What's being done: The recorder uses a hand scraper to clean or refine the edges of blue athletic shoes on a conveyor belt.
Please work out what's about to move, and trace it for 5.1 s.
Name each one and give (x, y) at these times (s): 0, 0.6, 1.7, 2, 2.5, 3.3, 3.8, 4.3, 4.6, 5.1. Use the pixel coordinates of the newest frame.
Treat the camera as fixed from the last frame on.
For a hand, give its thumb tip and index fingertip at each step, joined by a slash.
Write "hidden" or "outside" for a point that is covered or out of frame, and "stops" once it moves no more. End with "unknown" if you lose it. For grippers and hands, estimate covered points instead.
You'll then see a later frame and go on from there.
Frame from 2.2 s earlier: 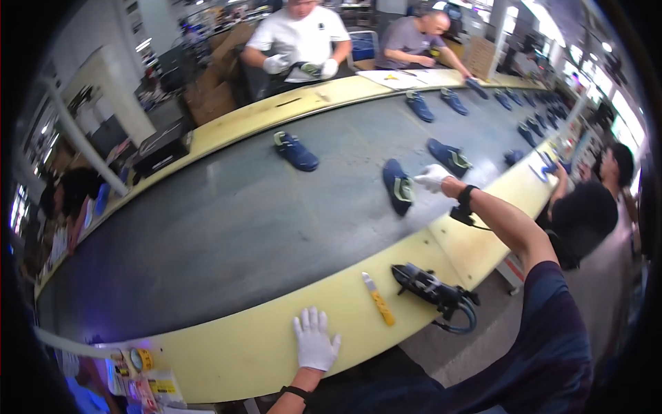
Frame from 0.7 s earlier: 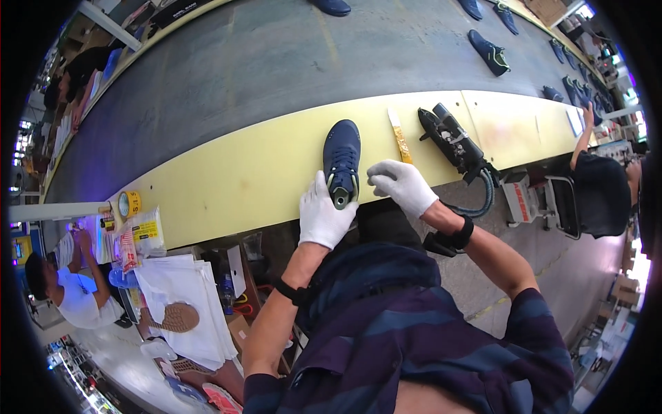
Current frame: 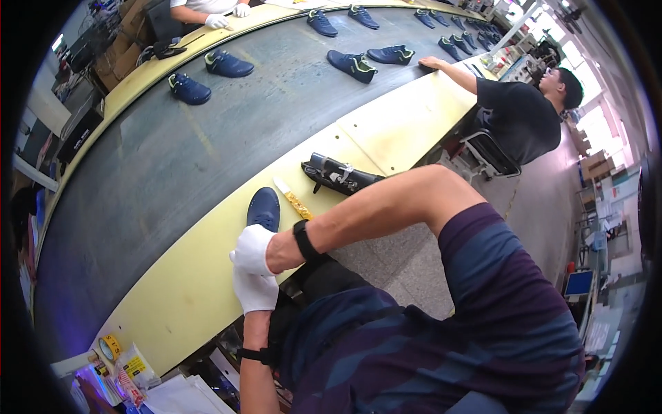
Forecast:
navy athletic shoe with green trim: (263, 215) (265, 224) (251, 234) (250, 234) (259, 228) (275, 225) (267, 223) (255, 228) (250, 230) (249, 237)
yellow-handled scraper: (294, 200) (294, 200) (294, 200) (294, 200) (294, 200) (294, 200) (294, 200) (298, 205) (349, 107) (367, 129)
left hand: (270, 261)/(254, 248) (271, 258)/(250, 244) (245, 258)/(243, 257) (244, 257)/(243, 256) (269, 270)/(249, 258) (279, 277)/(251, 255) (272, 252)/(251, 242) (248, 248)/(246, 245) (244, 252)/(245, 248) (250, 258)/(244, 247)
right hand: (258, 260)/(252, 255) (272, 264)/(258, 250) (311, 249)/(302, 241) (312, 265)/(305, 259) (313, 267)/(303, 258) (350, 163)/(345, 149) (314, 199)/(317, 188) (307, 222)/(315, 217) (355, 131)/(356, 132) (367, 136)/(371, 132)

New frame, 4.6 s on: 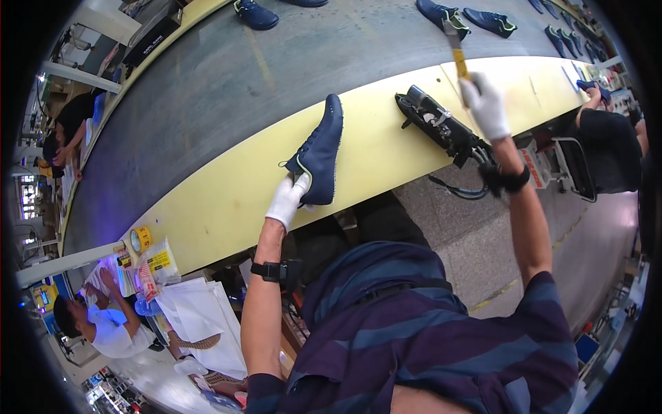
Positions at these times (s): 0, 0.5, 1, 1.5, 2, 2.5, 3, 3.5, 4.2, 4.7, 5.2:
navy athletic shoe with green trim: (321, 153) (318, 160) (343, 152) (358, 147) (359, 147) (360, 147) (362, 146) (364, 145) (377, 158) (369, 160) (375, 158)
yellow-handled scraper: (458, 57) (469, 88) (482, 101) stops
black hand iron with hose: (439, 124) (439, 124) (434, 131) (440, 133) (442, 160) (387, 149) (374, 139) (383, 138) (425, 175) (426, 170) (443, 178)
left hand: (307, 173)/(310, 170) (312, 181)/(309, 169) (340, 175)/(336, 169) (359, 174)/(356, 174) stops
right hand: (459, 84)/(460, 86) (468, 96)/(473, 93) (403, 109)/(413, 106) (413, 117)/(426, 118) (420, 151)/(436, 146) (364, 144)/(381, 138) (355, 139)/(374, 131) (357, 139)/(377, 130) (396, 169)/(412, 165) (393, 169)/(407, 165) (406, 178)/(420, 172)

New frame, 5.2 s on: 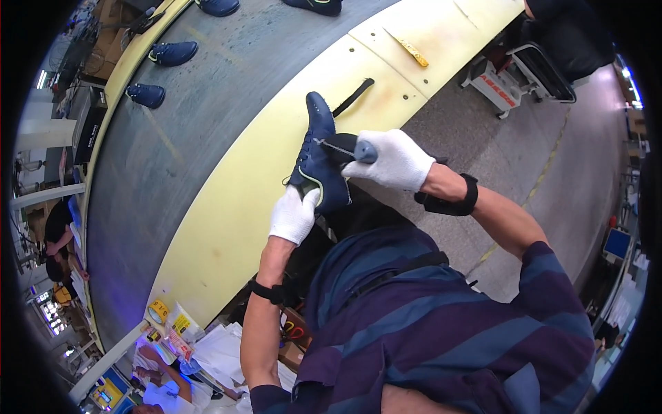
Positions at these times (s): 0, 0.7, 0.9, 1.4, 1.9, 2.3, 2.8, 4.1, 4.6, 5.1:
navy athletic shoe with green trim: (319, 157) (323, 156) (327, 154) (325, 150) (327, 152) (324, 156) (330, 150) (335, 149) (333, 152) (328, 155)
black hand iron with hose: (378, 161) (353, 152) (364, 152) (377, 151) (363, 152) (381, 162) (374, 157) (376, 150) (391, 159) (382, 158)
left hand: (316, 191)/(305, 187) (323, 190)/(309, 188) (329, 188)/(313, 187) (326, 183)/(310, 184) (331, 186)/(316, 184) (328, 192)/(317, 185) (339, 193)/(327, 197) (343, 190)/(329, 193) (338, 190)/(327, 188) (330, 191)/(322, 189)
right hand: (348, 171)/(362, 157) (322, 166)/(339, 150) (331, 161)/(344, 148) (344, 149)/(361, 138) (332, 157)/(348, 143) (355, 170)/(372, 157) (349, 175)/(368, 162) (350, 165)/(366, 150) (366, 177)/(381, 162) (356, 174)/(371, 159)

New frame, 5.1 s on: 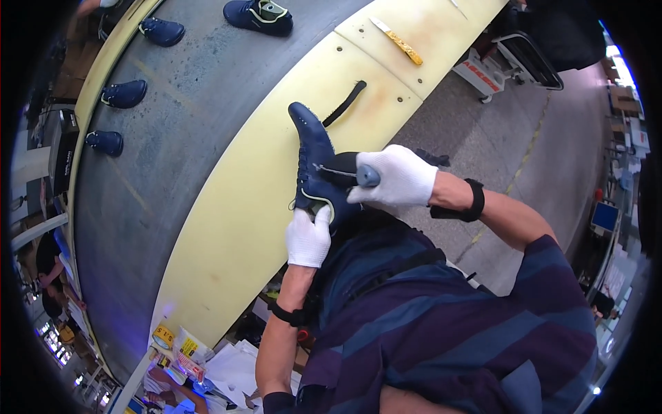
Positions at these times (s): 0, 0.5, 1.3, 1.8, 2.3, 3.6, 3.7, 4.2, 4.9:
navy athletic shoe with green trim: (318, 168) (321, 166) (324, 167) (320, 167) (324, 167) (314, 174) (315, 174) (322, 169) (334, 192)
black hand iron with hose: (381, 176) (389, 175) (367, 166) (392, 174) (361, 159) (382, 71) (382, 72) (389, 71) (389, 71)
left hand: (325, 207)/(315, 204) (329, 208)/(316, 199) (334, 207)/(322, 199) (327, 206)/(317, 199) (336, 204)/(323, 204) (318, 211)/(307, 205) (316, 209)/(302, 200) (330, 181)/(318, 181) (325, 207)/(325, 203)
right hand: (355, 196)/(368, 176) (359, 191)/(375, 176) (337, 189)/(341, 168) (362, 189)/(378, 172) (332, 180)/(345, 162) (347, 53)/(356, 42) (351, 52)/(359, 39) (336, 186)/(338, 170) (367, 206)/(347, 178)

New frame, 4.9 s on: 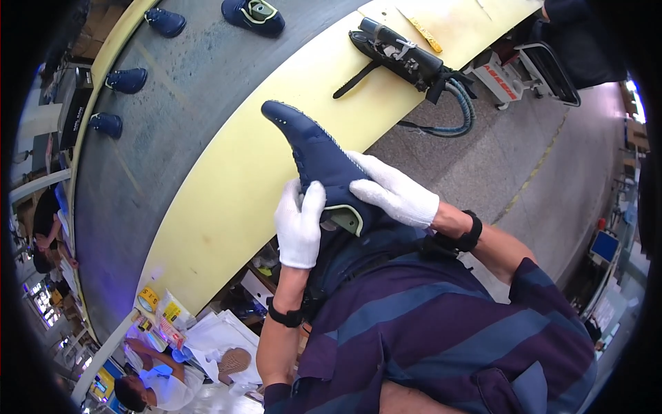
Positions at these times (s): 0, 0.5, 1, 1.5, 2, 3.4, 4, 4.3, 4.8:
navy athletic shoe with green trim: (325, 170) (307, 174) (287, 173) (262, 181) (237, 157) (283, 176) stops
black hand iron with hose: (402, 58) (402, 58) (402, 58) (402, 58) (393, 59) (399, 64) (328, 132) (306, 148) (331, 107)
left hand: (314, 184)/(316, 181) (309, 192)/(300, 185) (270, 196)/(263, 175) (306, 209)/(246, 194) (251, 171)/(210, 155) (290, 222)/(274, 198) (286, 218)/(262, 199) stops
right hand: (356, 186)/(340, 157) (345, 189)/(324, 164) (318, 163)/(298, 178) (292, 186)/(277, 196) (370, 37)/(376, 18) (357, 50)/(371, 47) (296, 181)/(304, 153) (279, 201)/(282, 176) (298, 154)/(309, 133)

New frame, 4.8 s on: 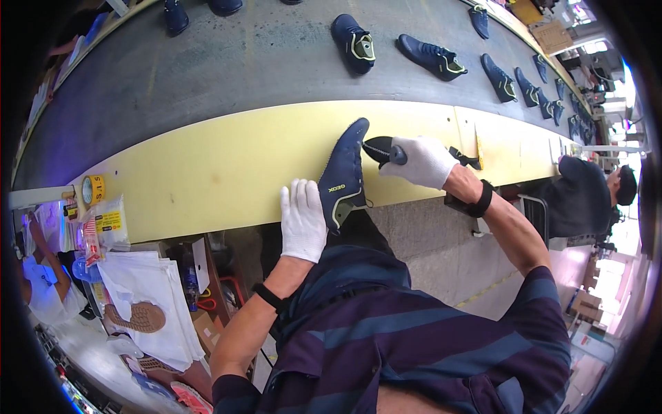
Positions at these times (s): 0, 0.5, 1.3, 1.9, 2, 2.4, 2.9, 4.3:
navy athletic shoe with green trim: (343, 176) (339, 174) (337, 172) (344, 173) (344, 173) (343, 174) (339, 171) (337, 148)
black hand iron with hose: (414, 156) (370, 161) (369, 165) (431, 179) (435, 183) (416, 177) (390, 164) (470, 154)
left hand: (316, 207)/(311, 182) (313, 209)/(305, 186) (315, 208)/(309, 186) (323, 226)/(309, 181) (324, 228)/(308, 181) (337, 233)/(304, 186) (336, 214)/(309, 175) (328, 186)/(304, 150)
right hand: (385, 169)/(399, 161) (342, 186)/(354, 170) (336, 193)/(346, 176) (404, 188)/(416, 180) (409, 190)/(423, 184) (391, 193)/(404, 183) (368, 193)/(378, 179) (455, 130)/(463, 116)

